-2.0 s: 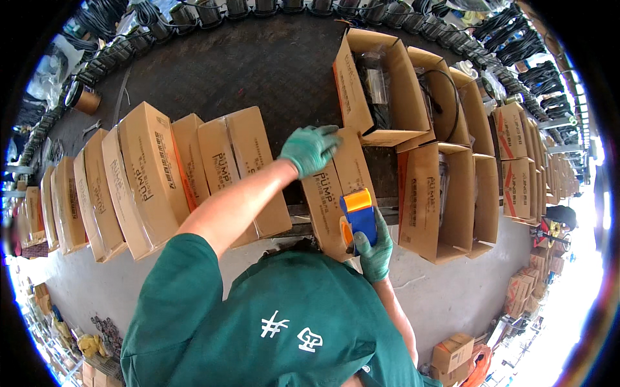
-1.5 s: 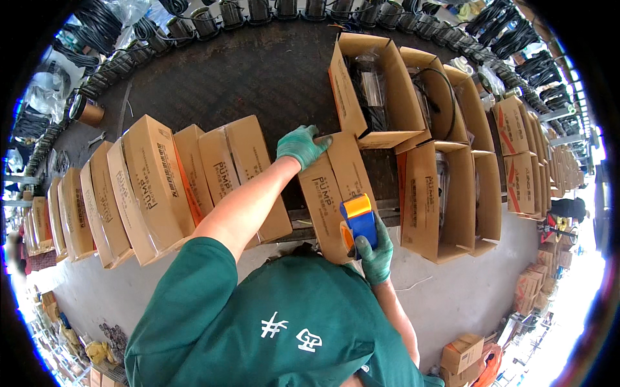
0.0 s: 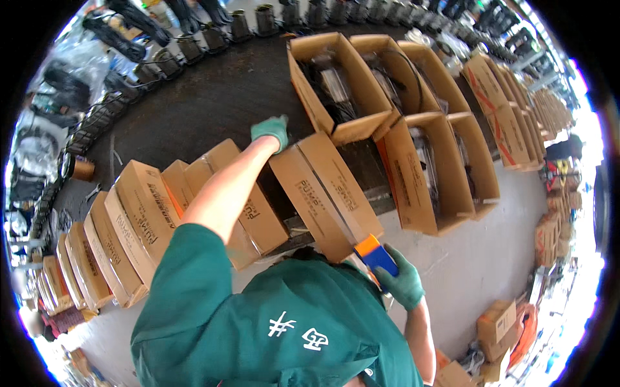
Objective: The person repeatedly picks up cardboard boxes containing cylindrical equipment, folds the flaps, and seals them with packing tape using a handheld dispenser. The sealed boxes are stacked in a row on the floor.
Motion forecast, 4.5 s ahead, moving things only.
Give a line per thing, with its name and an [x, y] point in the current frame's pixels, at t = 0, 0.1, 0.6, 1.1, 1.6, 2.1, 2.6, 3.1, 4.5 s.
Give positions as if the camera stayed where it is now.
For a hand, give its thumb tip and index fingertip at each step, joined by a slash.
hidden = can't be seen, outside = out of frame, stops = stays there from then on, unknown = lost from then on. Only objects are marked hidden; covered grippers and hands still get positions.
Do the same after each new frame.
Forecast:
blue and orange tape dispenser: [376, 261] [385, 285] [364, 254] [351, 259] [389, 283] [390, 238] [398, 253] [400, 232] [336, 197]
cardboard pump box: [325, 196] [325, 204] [315, 187] [323, 200] [328, 212] [217, 203] stops
cardboard pump box: [337, 87] [337, 87] [337, 87] [337, 87] [337, 87] [337, 87] [337, 88] [337, 168] [339, 168]
left hand: [287, 134]/[285, 122] [330, 167]/[337, 146] [365, 250]/[377, 225] [300, 138]/[289, 144] [284, 127]/[276, 133] [236, 122]/[222, 95] [333, 140]/[320, 134] [331, 212]/[325, 202] [286, 162]/[296, 141]
right hand: [376, 270]/[386, 245] [384, 295]/[393, 273] [353, 263]/[354, 253] [362, 239]/[352, 237] [390, 255]/[378, 254] [385, 248]/[382, 242] [391, 266]/[390, 257] [399, 256]/[403, 225] [336, 219]/[338, 195]

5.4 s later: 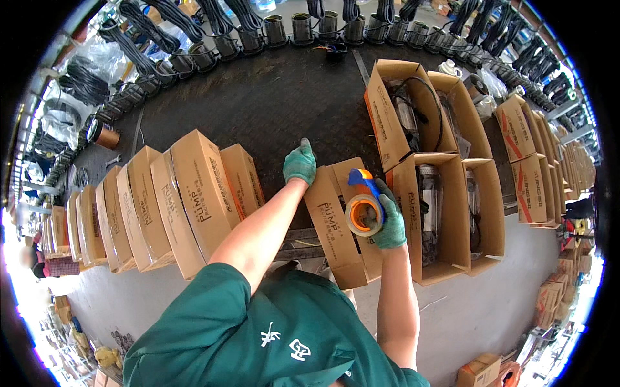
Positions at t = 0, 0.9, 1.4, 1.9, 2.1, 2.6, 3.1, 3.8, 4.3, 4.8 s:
blue and orange tape dispenser: [363, 203] [381, 199] [377, 202] [371, 234] [364, 251] [365, 250] [366, 250] [386, 298] [378, 300] [377, 274]
left hand: [308, 140]/[309, 157] [303, 161]/[316, 166] [333, 165]/[317, 169] [340, 171]/[337, 159] [341, 169]/[338, 158] [355, 198]/[342, 206] [337, 152]/[333, 151] [327, 157]/[328, 141] [373, 285]/[401, 267] [371, 216]/[375, 204]
right hand: [381, 195]/[375, 181] [405, 194]/[391, 179] [399, 196]/[388, 180] [380, 253]/[387, 220] [363, 268]/[378, 238] [362, 267]/[380, 237] [365, 262]/[381, 233] [385, 310]/[400, 282] [372, 314]/[384, 288] [364, 267]/[366, 260]

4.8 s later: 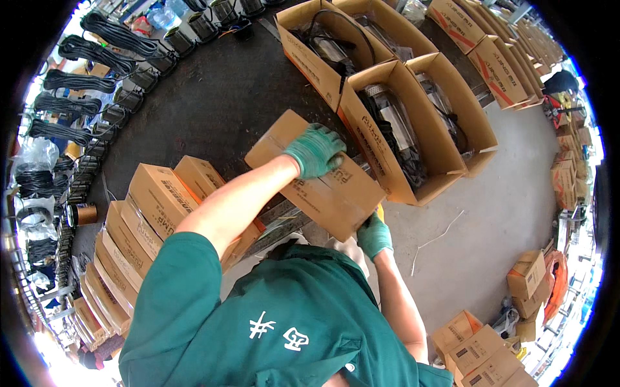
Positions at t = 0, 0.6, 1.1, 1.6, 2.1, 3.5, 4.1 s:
blue and orange tape dispenser: [376, 215] [427, 242] [423, 215] [417, 186] [417, 178] [401, 149] [391, 148]
cardboard pump box: [315, 176] [246, 169] stops
cardboard pump box: [397, 131] [397, 131] [387, 148] [330, 154] [342, 155] [332, 157] [333, 156]
left hand: [340, 160]/[340, 147] [337, 96]/[318, 104] [325, 148]/[313, 120] [266, 127]/[265, 110] [307, 165]/[300, 143] [302, 132]/[304, 130] [311, 128]/[302, 110]
right hand: [360, 213]/[359, 206] [421, 246]/[421, 238] [425, 191]/[418, 188] [401, 209]/[407, 197] [390, 201]/[403, 182] [379, 195]/[380, 155] [393, 194]/[370, 171]

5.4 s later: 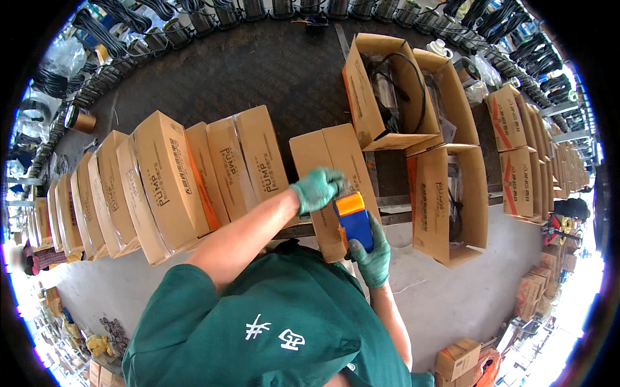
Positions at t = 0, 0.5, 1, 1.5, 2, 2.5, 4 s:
blue and orange tape dispenser: [354, 223] [353, 224] [368, 295] [352, 265] [358, 271] [327, 230] [377, 217]
cardboard pump box: [334, 189] [333, 191] [334, 194] [334, 187] [346, 204] [240, 172] [278, 188]
cardboard pump box: [389, 92] [389, 92] [389, 92] [389, 92] [389, 92] [389, 92] [350, 163]
left hand: [344, 178]/[344, 180] [321, 130]/[320, 124] [359, 213]/[376, 195] [363, 248]/[385, 229] [336, 138]/[324, 138] [230, 76]/[217, 83] [365, 154]/[366, 135]
right hand: [350, 239]/[366, 213] [351, 231]/[366, 210] [365, 308]/[380, 289] [347, 259]/[348, 257] [359, 262]/[356, 251] [317, 256]/[316, 247] [371, 240]/[386, 209]

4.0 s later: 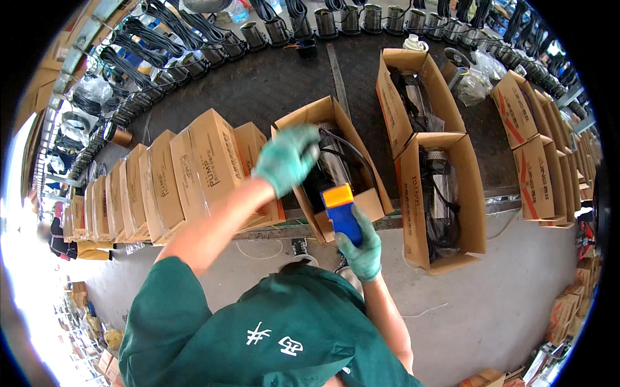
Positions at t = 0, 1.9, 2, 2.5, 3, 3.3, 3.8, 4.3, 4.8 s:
blue and orange tape dispenser: [342, 215] [337, 215] [336, 214] [339, 215] [336, 214] [346, 211] [368, 191] [366, 198] [353, 205]
left hand: [315, 151]/[317, 134] [326, 172]/[328, 150] [334, 167]/[328, 152] [320, 173]/[324, 148] [351, 131]/[335, 133] [329, 150]/[309, 142] [322, 178]/[312, 153] [331, 166]/[333, 148] [329, 140]/[322, 145]
right hand: [336, 238]/[353, 207] [333, 235]/[348, 205] [332, 237]/[347, 206] [334, 236]/[349, 205] [333, 235]/[347, 205] [345, 232]/[358, 199] [371, 195]/[383, 173] [374, 206]/[381, 182] [353, 215]/[365, 190]

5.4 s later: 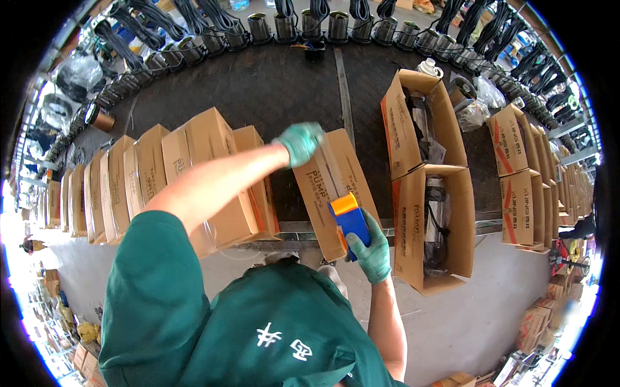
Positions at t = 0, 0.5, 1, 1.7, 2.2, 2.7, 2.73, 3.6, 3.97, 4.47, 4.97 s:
blue and orange tape dispenser: [350, 225] [353, 230] [357, 266] [340, 250] [416, 288] [432, 251] [432, 250] [433, 225] [424, 222] [422, 225] [413, 238]
cardboard pump box: [334, 193] [331, 195] [331, 183] [300, 171] [304, 164] stops
cardboard pump box: [433, 227] [433, 227] [433, 227] [433, 227] [437, 226] [400, 220] [400, 217] [392, 215] [398, 216] [390, 212] [382, 213]
left hand: [323, 138]/[321, 139] [315, 148]/[317, 142] [355, 258]/[387, 245] [338, 195]/[327, 184] [416, 185]/[399, 165] [340, 204]/[327, 175] [340, 198]/[328, 166] [363, 176]/[351, 170] [369, 146]/[364, 140] [381, 193]/[391, 174] [383, 186]/[388, 180]
right hand: [348, 234]/[360, 211] [353, 239]/[366, 221] [351, 275]/[368, 261] [327, 260]/[331, 253] [438, 275]/[436, 268] [425, 250]/[427, 243] [422, 252]/[428, 242] [405, 254]/[421, 224] [406, 259]/[401, 230] [406, 257]/[404, 235] [421, 251]/[430, 228]

